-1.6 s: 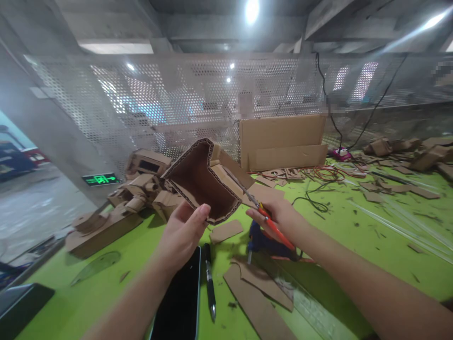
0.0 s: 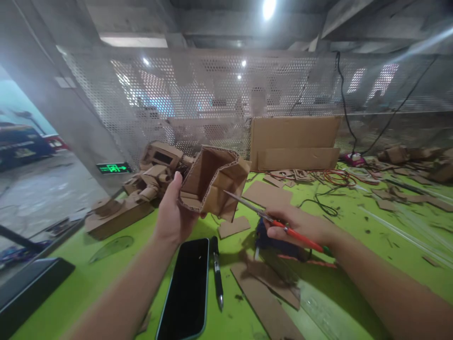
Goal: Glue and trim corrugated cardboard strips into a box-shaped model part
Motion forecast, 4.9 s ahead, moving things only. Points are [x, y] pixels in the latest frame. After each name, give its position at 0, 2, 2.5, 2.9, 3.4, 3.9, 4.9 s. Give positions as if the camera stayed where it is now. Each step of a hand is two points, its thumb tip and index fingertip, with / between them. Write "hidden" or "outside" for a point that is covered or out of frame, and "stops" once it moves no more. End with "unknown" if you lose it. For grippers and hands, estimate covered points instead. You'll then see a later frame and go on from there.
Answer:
box-shaped cardboard model part: [212, 183] [211, 185] [210, 185] [209, 185] [208, 185] [204, 179] [212, 172]
scissors with red and yellow handles: [266, 216] [270, 219] [267, 220] [265, 220] [265, 220] [264, 218] [272, 198]
rectangular cardboard offcut strip: [236, 194] [210, 210] [208, 210] [207, 210] [206, 210] [180, 293] [180, 293]
left hand: [186, 171]/[202, 176] [186, 180]/[173, 200] unknown
right hand: [265, 236]/[274, 233] [268, 235]/[287, 234] [264, 235]/[287, 235] [261, 235]/[285, 235] [259, 234]/[278, 236] [259, 232]/[282, 231] [266, 209]/[277, 213]

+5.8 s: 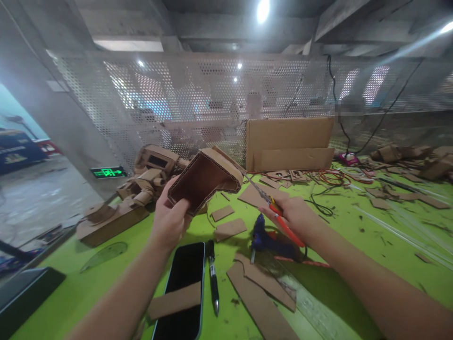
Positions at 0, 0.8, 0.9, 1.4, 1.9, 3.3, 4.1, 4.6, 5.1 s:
box-shaped cardboard model part: [207, 179] [211, 185] [211, 186] [211, 186] [210, 186] [220, 195] [222, 196] [228, 200] [222, 199]
left hand: [197, 197]/[188, 177] [194, 202]/[196, 175] [194, 202]/[196, 176] [190, 200]/[194, 177] [192, 202]/[194, 180] [200, 208]/[203, 184] [201, 209]/[205, 185] [206, 214]/[212, 186] [199, 211]/[208, 186]
right hand: [259, 208]/[279, 218] [258, 211]/[270, 216] [258, 210]/[270, 215] [258, 212]/[268, 217] [259, 209]/[275, 216] [260, 207]/[268, 215] [262, 208]/[273, 219] [265, 213]/[263, 212] [261, 210]/[272, 221]

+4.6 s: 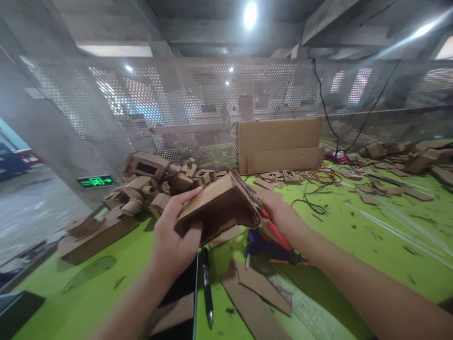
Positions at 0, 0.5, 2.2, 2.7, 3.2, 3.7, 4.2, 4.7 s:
box-shaped cardboard model part: [219, 205] [214, 205] hidden hidden [199, 194] [203, 197] [205, 199] [225, 219]
scissors with red and yellow handles: [260, 207] [260, 207] [258, 206] [261, 204] [262, 204] [262, 205] [261, 206] [268, 196]
right hand: [259, 215]/[257, 215] [255, 213]/[266, 223] [247, 213]/[261, 221] [251, 209]/[269, 222] [253, 212]/[263, 217] [253, 211]/[267, 219] [251, 215]/[267, 222] [255, 203]/[267, 215]

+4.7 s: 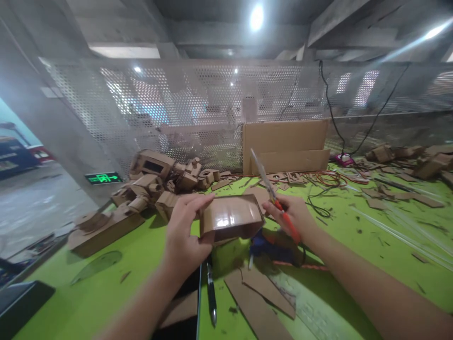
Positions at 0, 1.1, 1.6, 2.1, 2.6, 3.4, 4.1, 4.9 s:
box-shaped cardboard model part: [231, 218] [230, 232] [217, 225] [215, 225] [215, 225] [234, 239] [216, 226] [214, 226]
scissors with red and yellow handles: [273, 197] [273, 193] [262, 203] [257, 210] [265, 208] [264, 214] stops
left hand: [212, 221]/[214, 199] [235, 248]/[224, 202] [212, 219]/[211, 209] [208, 223]/[207, 205] [209, 224]/[209, 206] [221, 244]/[231, 214] [209, 220]/[207, 201] [205, 221]/[204, 201]
right hand: [260, 204]/[271, 216] [257, 207]/[263, 218] [254, 222]/[257, 220] [253, 226]/[269, 221] [261, 217]/[276, 221] [252, 227]/[256, 227] [254, 231]/[273, 227] [259, 226]/[275, 224]

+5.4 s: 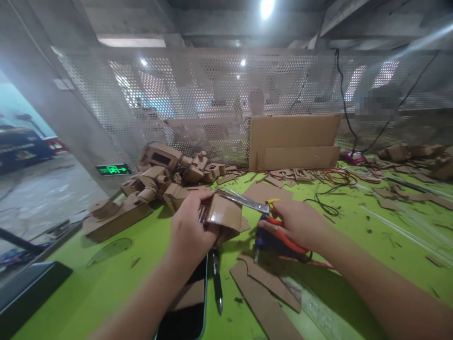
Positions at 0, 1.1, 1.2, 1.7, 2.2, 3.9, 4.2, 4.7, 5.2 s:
box-shaped cardboard model part: [222, 217] [219, 217] [219, 216] [224, 220] [238, 236] [226, 231] [236, 198] [192, 175] [182, 175]
scissors with red and yellow handles: [265, 210] [263, 218] [263, 218] [262, 218] [266, 210] [277, 193] [287, 181] [272, 197] [271, 237]
left hand: [215, 215]/[213, 197] [206, 210]/[215, 197] [207, 210]/[215, 197] [209, 214]/[220, 202] [232, 235]/[249, 223] [215, 186]/[232, 193] [201, 216]/[237, 192] [159, 181]/[193, 167] [131, 173]/[177, 154]
right hand: [259, 223]/[278, 222] [272, 229]/[279, 234] [271, 227]/[277, 231] [273, 229]/[278, 234] [252, 218]/[258, 241] [254, 219]/[261, 209] [261, 201]/[269, 208] [268, 212]/[268, 223] [288, 233]/[290, 281]

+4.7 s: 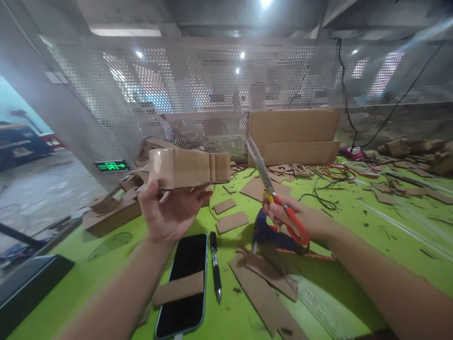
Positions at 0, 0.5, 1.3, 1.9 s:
box-shaped cardboard model part: [189, 169] [179, 169] [200, 176] [196, 175]
scissors with red and yellow handles: [270, 192] [268, 230] [266, 225] [264, 227]
left hand: [156, 175]/[190, 161] [126, 167]/[174, 148] [150, 171]/[204, 169] [140, 173]/[195, 167]
right hand: [266, 206]/[266, 217] [284, 226]/[287, 272] [281, 221]/[279, 265] [275, 223]/[284, 269]

